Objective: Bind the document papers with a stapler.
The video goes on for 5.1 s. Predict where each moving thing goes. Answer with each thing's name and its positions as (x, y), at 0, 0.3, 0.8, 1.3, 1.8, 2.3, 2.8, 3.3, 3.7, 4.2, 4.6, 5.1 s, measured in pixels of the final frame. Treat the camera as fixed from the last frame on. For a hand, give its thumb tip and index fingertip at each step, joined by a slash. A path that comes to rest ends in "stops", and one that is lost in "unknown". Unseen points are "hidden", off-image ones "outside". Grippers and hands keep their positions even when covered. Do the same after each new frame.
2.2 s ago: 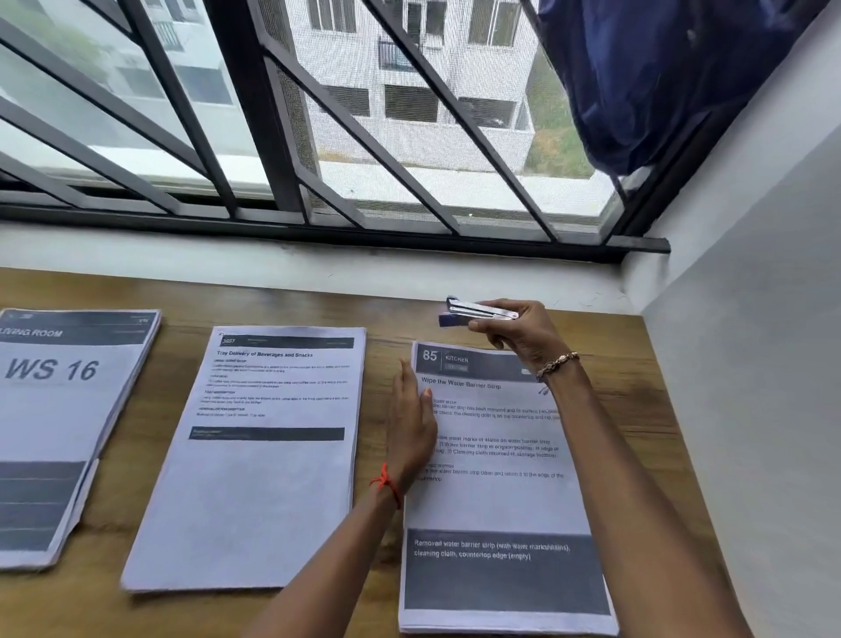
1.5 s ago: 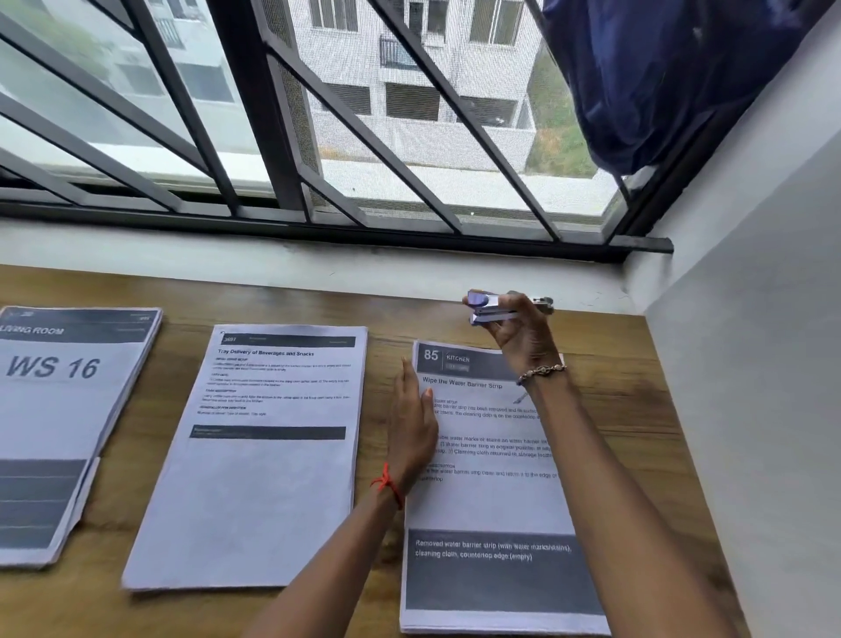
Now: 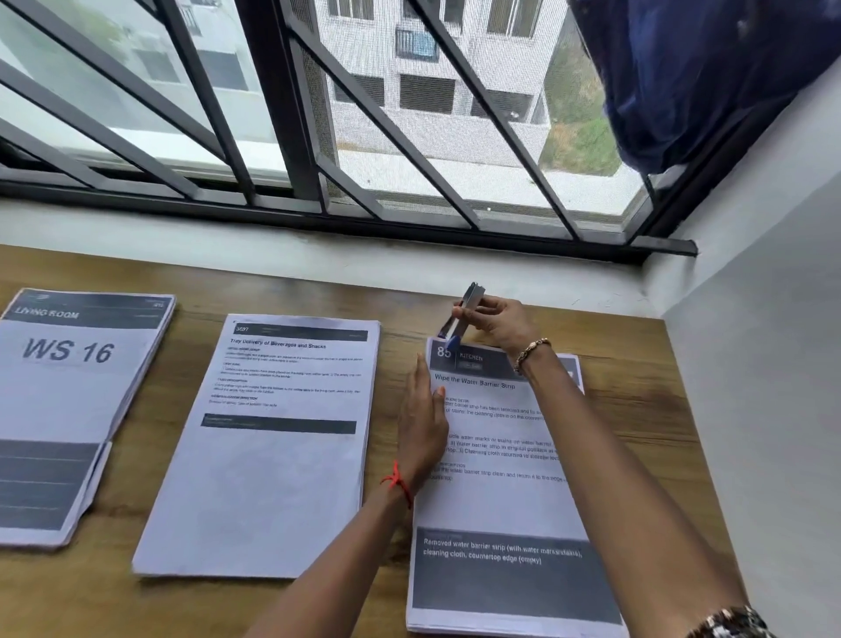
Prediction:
silver and blue stapler: (461, 318) (461, 320) (453, 345) (451, 344) (450, 344) (477, 306) (405, 320) (379, 339) (376, 348) (375, 349) (380, 348) (277, 287)
left hand: (440, 382)/(418, 347) (439, 384)/(419, 347) (438, 380)/(421, 347) (457, 370)/(455, 368) (454, 367)/(449, 371) (464, 388)/(449, 360) (363, 379)/(347, 346) (219, 375)/(237, 372) (212, 368)/(225, 377) (203, 356)/(221, 352) (210, 362)/(222, 354) (215, 339)/(229, 341)
right hand: (452, 313)/(454, 309) (451, 314)/(453, 317) (433, 338)/(449, 346) (436, 345)/(445, 346) (433, 344)/(442, 340) (483, 287)/(473, 301) (421, 285)/(411, 317) (363, 322)/(370, 341) (366, 339)/(371, 354) (367, 343)/(369, 356) (375, 341)/(381, 353) (269, 268)/(268, 279)

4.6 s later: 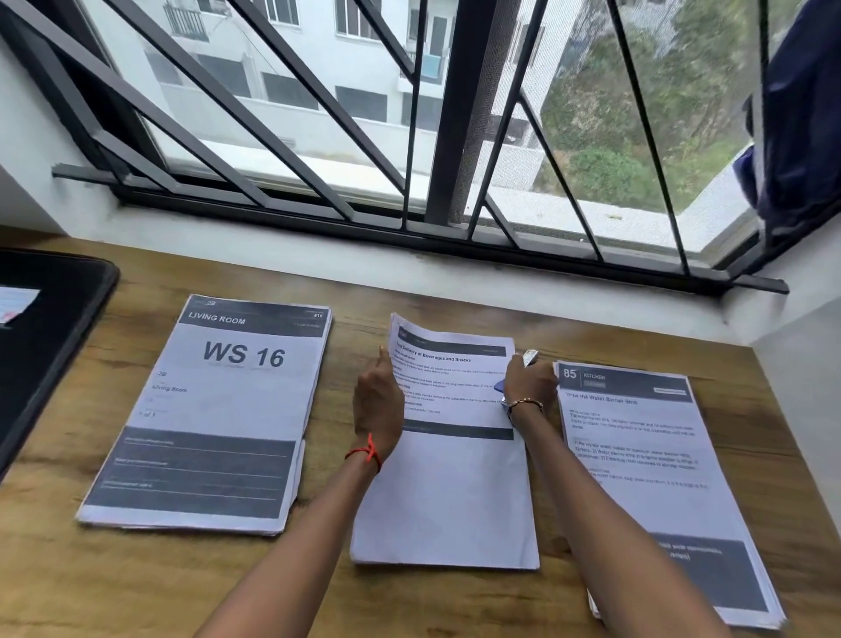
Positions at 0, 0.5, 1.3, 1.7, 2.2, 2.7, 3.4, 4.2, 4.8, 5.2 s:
silver and blue stapler: (524, 363) (440, 305) (417, 295) (415, 295) (409, 312) (399, 324) (398, 325) (402, 325) (413, 308) (456, 288)
left hand: (383, 370)/(387, 363) (381, 349)/(388, 352) (382, 352)/(379, 339) (384, 351)/(380, 336) (383, 351)/(379, 332) (406, 340)/(397, 338) (404, 346)/(399, 346) (404, 351)/(402, 354) (407, 356)/(400, 346) (393, 353)/(380, 344)
right hand: (523, 357)/(521, 368) (436, 288)/(431, 298) (410, 274)/(408, 284) (410, 283)/(411, 285) (399, 301)/(403, 305) (384, 314)/(396, 319) (386, 316)/(398, 315) (394, 339)/(406, 328) (404, 305)/(408, 307) (453, 279)/(459, 282)

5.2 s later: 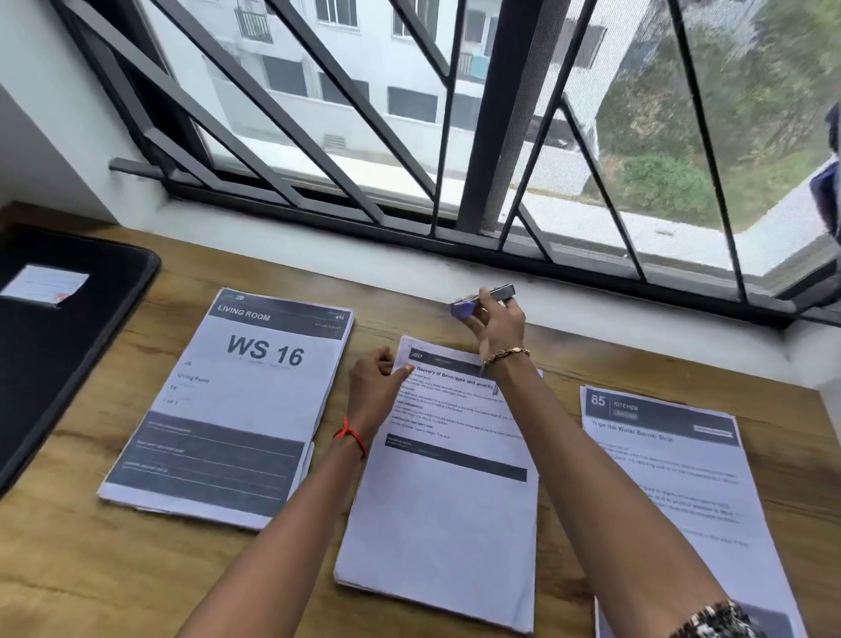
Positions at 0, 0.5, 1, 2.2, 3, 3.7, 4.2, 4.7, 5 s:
silver and blue stapler: (481, 301) (405, 314) (341, 312) (294, 321) (247, 267) (228, 287) (218, 287) (224, 286) (215, 285)
paper stack headed Living Room WS 16: (243, 401) (243, 401) (257, 403) (266, 406) stops
left hand: (410, 363)/(398, 353) (315, 353)/(320, 342) (201, 332)/(211, 329) (200, 322)/(208, 308) (207, 331)/(203, 304) (204, 328)/(201, 304) (224, 310)/(217, 317) stops
right hand: (478, 292)/(484, 296) (402, 298)/(403, 304) (339, 318)/(330, 319) (293, 324)/(283, 330) (239, 269)/(247, 254) (221, 293)/(225, 282) (215, 294)/(219, 282) (217, 293)/(225, 281) (205, 296)/(214, 282)

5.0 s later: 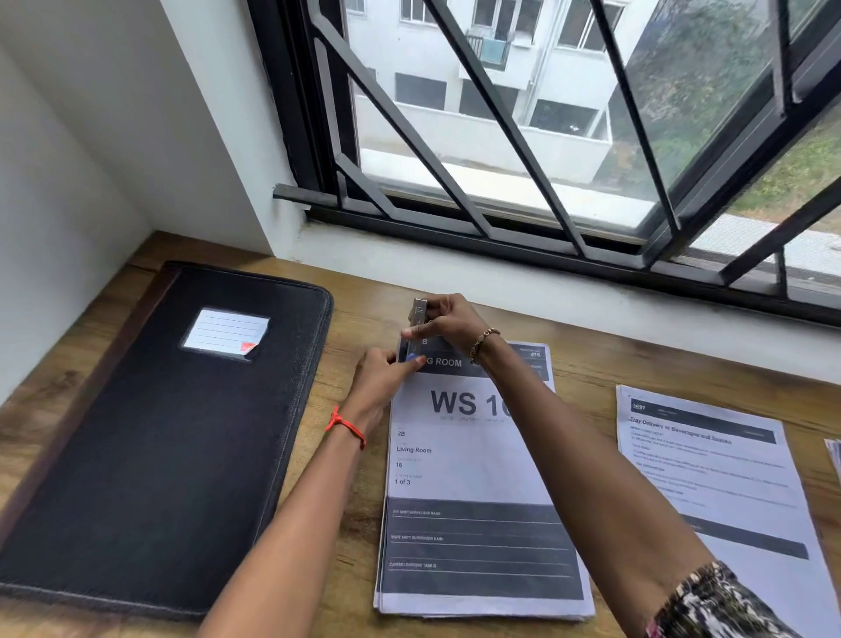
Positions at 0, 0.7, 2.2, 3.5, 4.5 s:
silver and blue stapler: (413, 329) (419, 333) (415, 320) (496, 331) (425, 335)
paper stack headed Living Room WS 16: (478, 463) (469, 472) (461, 471) (465, 501) (463, 499)
left hand: (427, 356)/(419, 369) (425, 357)/(417, 373) (407, 349)/(415, 368) (414, 371)/(413, 385) (402, 360)/(402, 359)
right hand: (401, 341)/(411, 326) (405, 340)/(415, 329) (407, 329)/(418, 307) (494, 332)/(511, 324) (414, 350)/(423, 325)

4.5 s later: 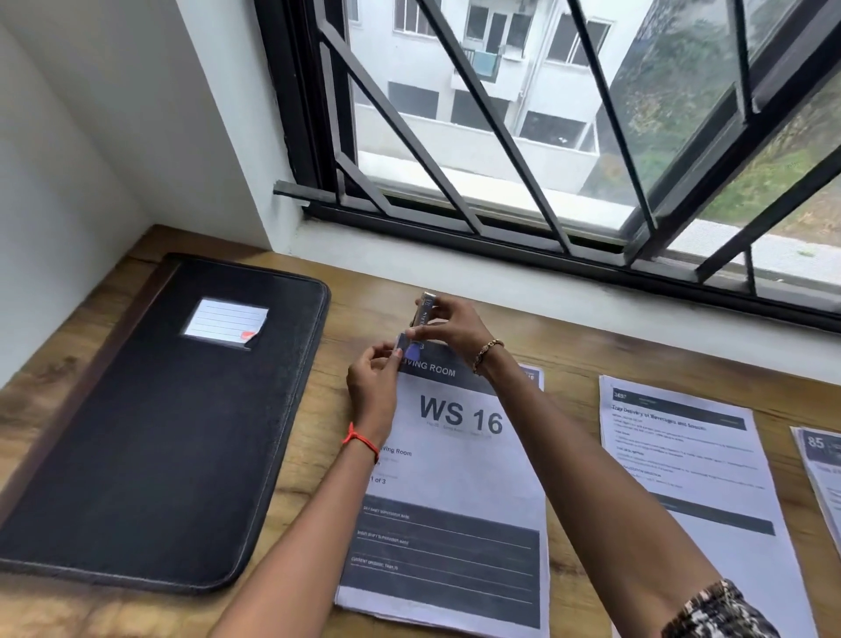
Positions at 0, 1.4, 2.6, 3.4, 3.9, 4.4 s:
silver and blue stapler: (419, 326) (412, 334) (466, 302) outside outside outside
paper stack headed Living Room WS 16: (455, 476) (448, 473) (450, 467) (418, 439) stops
left hand: (397, 350)/(396, 348) (414, 368)/(416, 358) (410, 360)/(406, 355) outside outside outside
right hand: (409, 339)/(417, 316) (401, 346)/(410, 328) (472, 298)/(470, 298) outside outside outside

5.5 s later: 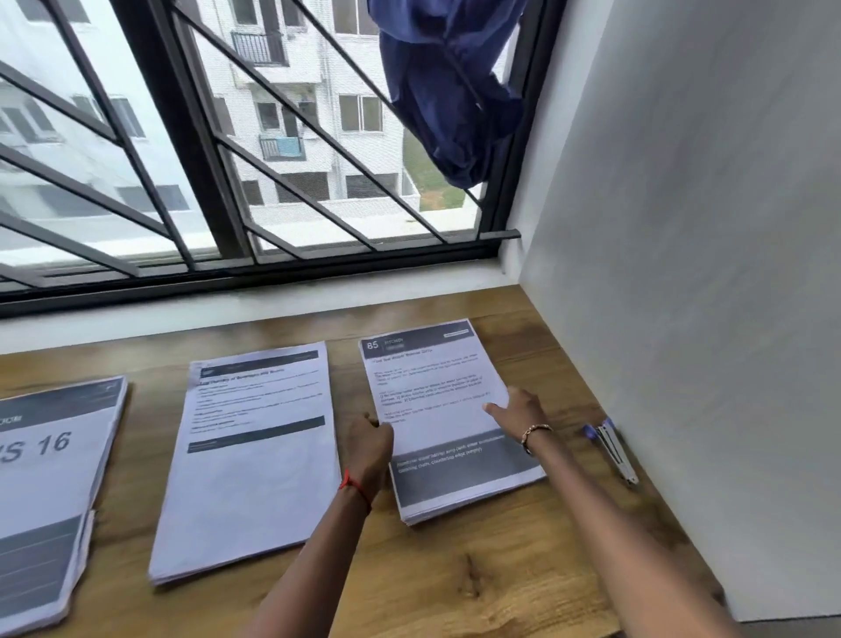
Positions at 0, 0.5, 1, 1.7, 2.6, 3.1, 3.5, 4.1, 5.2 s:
paper stack headed 85 Kitchen: (442, 412) (418, 412) (292, 428) (286, 452) (66, 497) (93, 497) (211, 466) (297, 439) (325, 428)
left hand: (390, 428)/(401, 433) (349, 405)/(355, 397) (185, 449)/(202, 425) (185, 455)/(200, 447) outside outside (97, 472)/(69, 453) (207, 444)/(179, 412) (237, 435)/(219, 403)
right hand: (481, 405)/(496, 403) (460, 402)/(462, 401) (323, 400)/(323, 388) (295, 432)/(315, 423) (72, 453)/(94, 453) (79, 457)/(124, 441) (203, 430)/(240, 420) (308, 404)/(334, 388) (333, 388)/(361, 355)

